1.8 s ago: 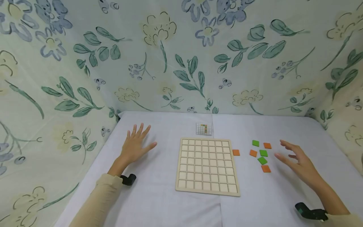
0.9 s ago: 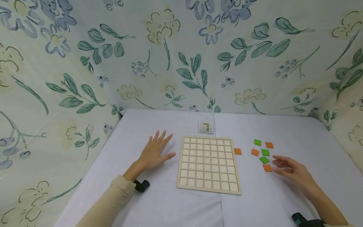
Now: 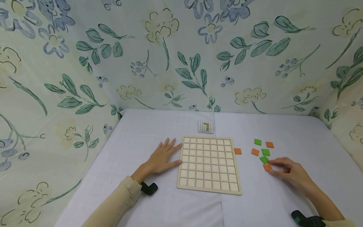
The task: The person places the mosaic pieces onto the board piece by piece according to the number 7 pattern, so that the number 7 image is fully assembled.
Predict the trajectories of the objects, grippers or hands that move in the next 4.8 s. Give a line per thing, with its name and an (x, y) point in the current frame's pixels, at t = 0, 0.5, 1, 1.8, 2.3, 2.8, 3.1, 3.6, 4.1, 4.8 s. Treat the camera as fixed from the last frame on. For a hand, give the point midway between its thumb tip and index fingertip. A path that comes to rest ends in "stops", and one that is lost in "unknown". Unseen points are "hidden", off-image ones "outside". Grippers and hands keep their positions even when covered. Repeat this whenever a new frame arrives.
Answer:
orange square tile: (268, 168) (268, 168) (268, 167) (256, 156) (239, 150) (225, 146) (216, 145) (206, 144) (201, 145) (200, 146)
right hand: (272, 168) (273, 170) (273, 169) (261, 158) (245, 152) (230, 148) (221, 145) (210, 145) (205, 145) (204, 146)

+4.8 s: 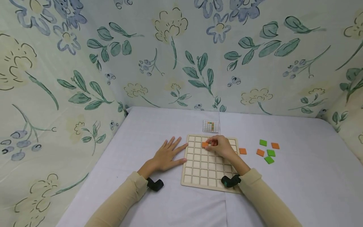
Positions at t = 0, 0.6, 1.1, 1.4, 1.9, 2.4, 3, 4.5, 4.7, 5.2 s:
right hand: (209, 146) (208, 146) (209, 145) (213, 142) (227, 141) (251, 146) (272, 156) (275, 163) stops

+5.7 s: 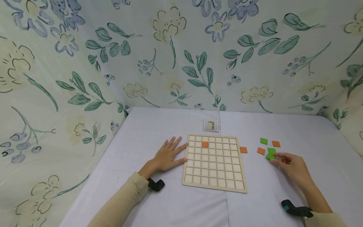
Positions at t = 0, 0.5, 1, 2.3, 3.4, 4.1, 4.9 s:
green square tile: (271, 156) (267, 150) (250, 146) (217, 141) (212, 144) stops
right hand: (278, 159) (272, 152) (256, 147) (221, 142) (216, 145) stops

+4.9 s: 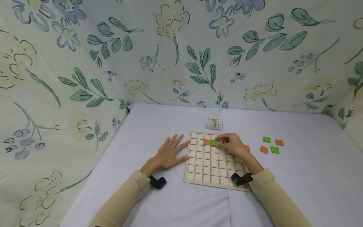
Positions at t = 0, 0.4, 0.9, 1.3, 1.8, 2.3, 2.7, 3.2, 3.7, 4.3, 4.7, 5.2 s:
orange square tile: (247, 148) (247, 148) (247, 148) (247, 148) (247, 148) (247, 148) (246, 148) (246, 148) (247, 144) (237, 140) (228, 141) (223, 142)
right hand: (219, 143) (222, 140) (238, 138) (249, 141) (252, 146) (251, 148) (251, 149) (252, 148) (252, 146) (242, 142) (233, 142) (227, 143)

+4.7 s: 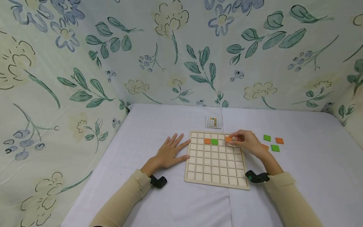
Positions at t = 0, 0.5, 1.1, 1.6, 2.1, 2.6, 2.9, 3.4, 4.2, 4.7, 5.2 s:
orange square tile: (229, 139) (223, 141) stops
right hand: (233, 141) (227, 142) (226, 143) (226, 143) (226, 143) (235, 138) (248, 137) (268, 140) (280, 147) stops

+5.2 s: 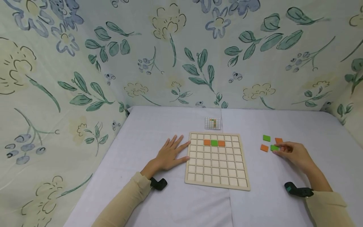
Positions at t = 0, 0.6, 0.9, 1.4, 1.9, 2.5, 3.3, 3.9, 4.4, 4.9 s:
green square tile: (275, 148) (274, 147) (272, 145) (262, 143) (248, 140) (232, 143) (224, 147) (222, 149) stops
right hand: (279, 150) (279, 149) (278, 148) (268, 144) (253, 143) (236, 144) (228, 148) (226, 150) stops

